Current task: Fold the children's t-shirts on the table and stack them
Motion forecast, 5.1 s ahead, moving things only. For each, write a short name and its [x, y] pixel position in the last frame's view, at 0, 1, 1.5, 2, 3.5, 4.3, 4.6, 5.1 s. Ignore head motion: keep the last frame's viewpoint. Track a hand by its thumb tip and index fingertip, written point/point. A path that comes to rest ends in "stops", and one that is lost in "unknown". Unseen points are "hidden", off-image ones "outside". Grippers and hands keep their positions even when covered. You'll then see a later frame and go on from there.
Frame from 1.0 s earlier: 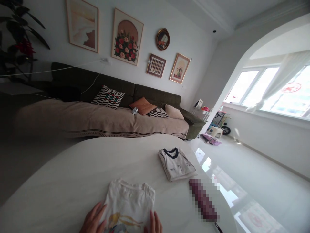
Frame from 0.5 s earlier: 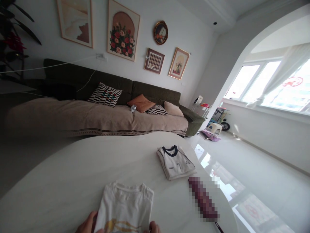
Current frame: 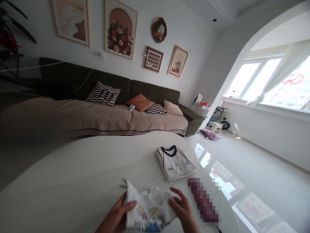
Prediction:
white t-shirt with colorful print: [148, 210] [161, 170] [165, 158] hidden hidden hidden hidden hidden
white jersey with black trim: [174, 162] [174, 162] [159, 165] hidden hidden hidden hidden hidden
pink t-shirt: hidden hidden hidden [92, 171] [135, 182] [139, 191] [141, 169] [145, 182]
light gray t-shirt with blue print: hidden hidden hidden [25, 182] [25, 182] [49, 135] [53, 172] outside

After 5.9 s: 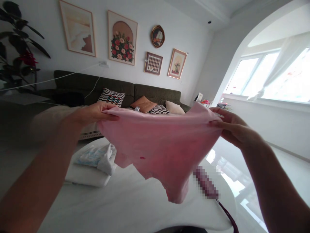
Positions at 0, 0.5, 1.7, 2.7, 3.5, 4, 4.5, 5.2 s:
pink t-shirt: [160, 146] [144, 182] [154, 175] [154, 175] [154, 175] [154, 175] [155, 172] [156, 172]
left hand: [119, 120]/[120, 117] [123, 124]/[123, 125] [145, 183]/[146, 173] [145, 187]/[145, 174] [145, 189]/[145, 175] [147, 194]/[146, 177] [144, 191]/[148, 177] [142, 188]/[145, 176]
right hand: [213, 122]/[209, 112] [197, 132]/[196, 130] [171, 187]/[170, 178] [157, 160]/[158, 154] unknown

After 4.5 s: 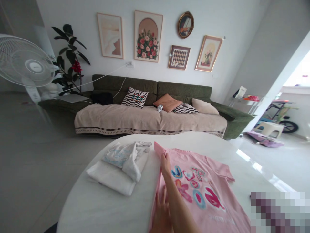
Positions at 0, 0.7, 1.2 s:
left hand: [177, 213]/[182, 194] [173, 207]/[177, 191] [183, 214]/[180, 193]
right hand: [152, 159]/[154, 156] [162, 154]/[165, 149] [183, 210]/[183, 196]

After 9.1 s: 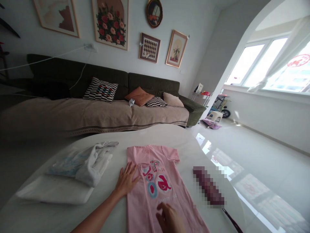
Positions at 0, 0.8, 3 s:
pink t-shirt: [157, 188] [154, 178] [148, 175]
right hand: [155, 208]/[155, 208] [174, 154]/[179, 155] [166, 155]/[165, 156]

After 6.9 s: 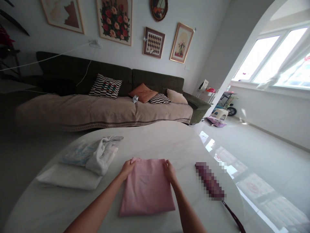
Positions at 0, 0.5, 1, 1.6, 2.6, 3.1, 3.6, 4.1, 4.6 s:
pink t-shirt: [148, 186] [145, 190] [145, 193] [145, 167] [144, 203] stops
left hand: [137, 160]/[137, 162] [145, 177]/[143, 163] [134, 168]/[137, 166] [129, 185]/[133, 173] [143, 213]/[148, 198] [138, 202]/[137, 184] stops
right hand: [165, 163]/[163, 164] [151, 171]/[152, 162] [159, 167]/[155, 164] [173, 169]/[167, 166] [156, 192]/[158, 181] [155, 183]/[162, 172] [170, 175]/[167, 174] [167, 174]/[166, 175] [154, 169]/[150, 166]

